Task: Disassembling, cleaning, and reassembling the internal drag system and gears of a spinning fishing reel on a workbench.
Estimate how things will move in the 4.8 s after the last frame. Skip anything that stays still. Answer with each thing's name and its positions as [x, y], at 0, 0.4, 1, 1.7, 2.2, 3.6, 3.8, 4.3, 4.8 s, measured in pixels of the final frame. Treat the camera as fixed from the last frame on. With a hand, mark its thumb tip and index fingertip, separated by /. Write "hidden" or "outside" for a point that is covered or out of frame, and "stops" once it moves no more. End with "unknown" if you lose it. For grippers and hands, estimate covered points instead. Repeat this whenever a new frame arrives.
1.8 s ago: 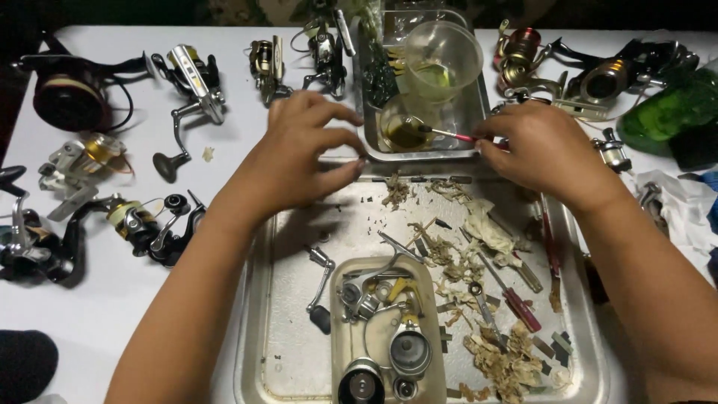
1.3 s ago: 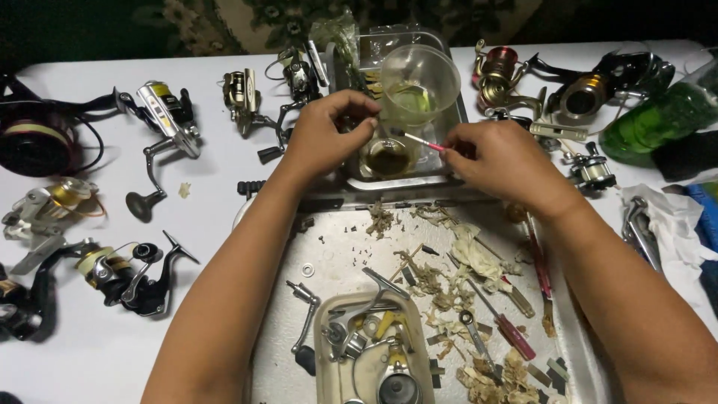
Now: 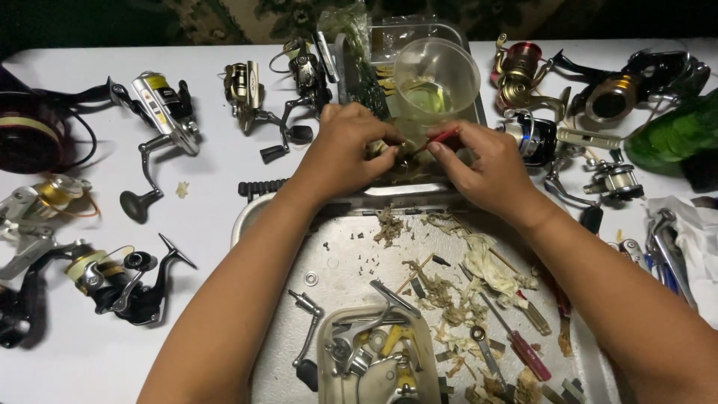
small red-handled brush: [435, 139] [449, 135] [451, 141] [447, 141] [444, 143] [447, 143] [448, 137] [448, 137] [443, 147]
left hand: [391, 153]/[397, 142] [392, 150]/[396, 138] [396, 145]/[402, 112] [394, 147]/[400, 106] [394, 145]/[401, 125] stops
right hand: [428, 146]/[427, 141] [448, 138]/[450, 129] [450, 140]/[453, 135] [444, 142]/[445, 139] [434, 147]/[434, 140] [446, 145]/[447, 140] [447, 143]/[448, 139] [444, 144]/[446, 140] [438, 150]/[439, 142]

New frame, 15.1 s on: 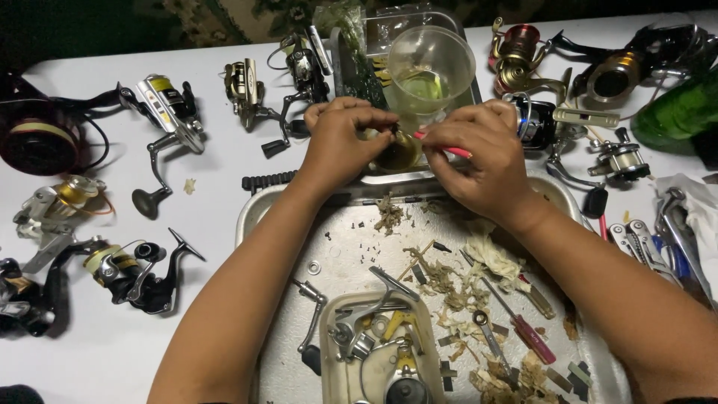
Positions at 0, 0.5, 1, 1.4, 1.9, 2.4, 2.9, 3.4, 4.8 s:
small red-handled brush: [430, 140] [435, 133] [432, 137] [426, 145] [438, 127] [430, 135] [441, 124] stops
right hand: [430, 144]/[429, 146] [435, 139]/[435, 139] [434, 143]/[434, 145] [428, 146]/[427, 148] [441, 133]/[438, 134] [436, 140]/[432, 138] [440, 131]/[440, 127] stops

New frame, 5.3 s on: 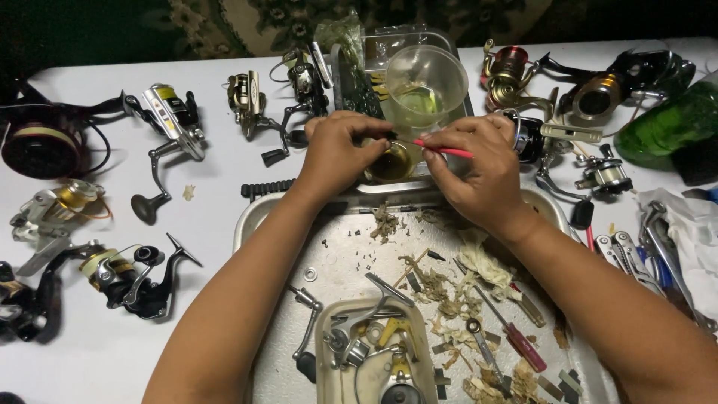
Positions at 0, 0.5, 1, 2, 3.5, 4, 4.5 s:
small red-handled brush: [427, 145] [431, 138] [427, 144] [424, 149] [433, 138] [431, 143] [440, 136]
right hand: [428, 150]/[428, 143] [432, 146]/[431, 142] [430, 150]/[430, 147] [431, 152]/[429, 149] [437, 140]/[437, 136] [430, 146]/[430, 143] [444, 141]/[445, 137]

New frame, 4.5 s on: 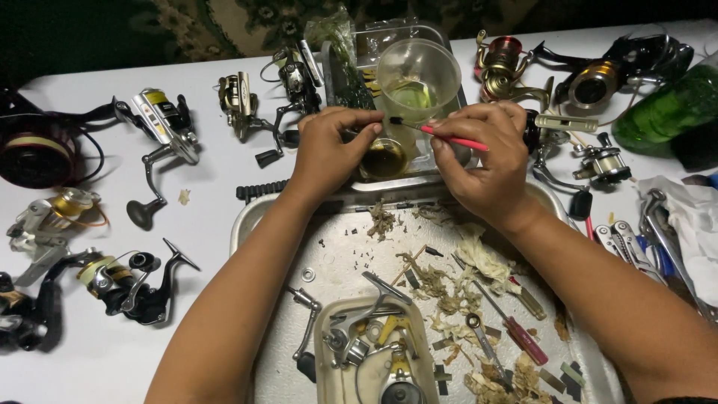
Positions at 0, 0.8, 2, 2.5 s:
small red-handled brush: [433, 131] [432, 132] [423, 139] [417, 162]
right hand: [437, 137]/[439, 133] [436, 135]/[438, 131] [426, 141]/[428, 135] [409, 168]/[408, 162]

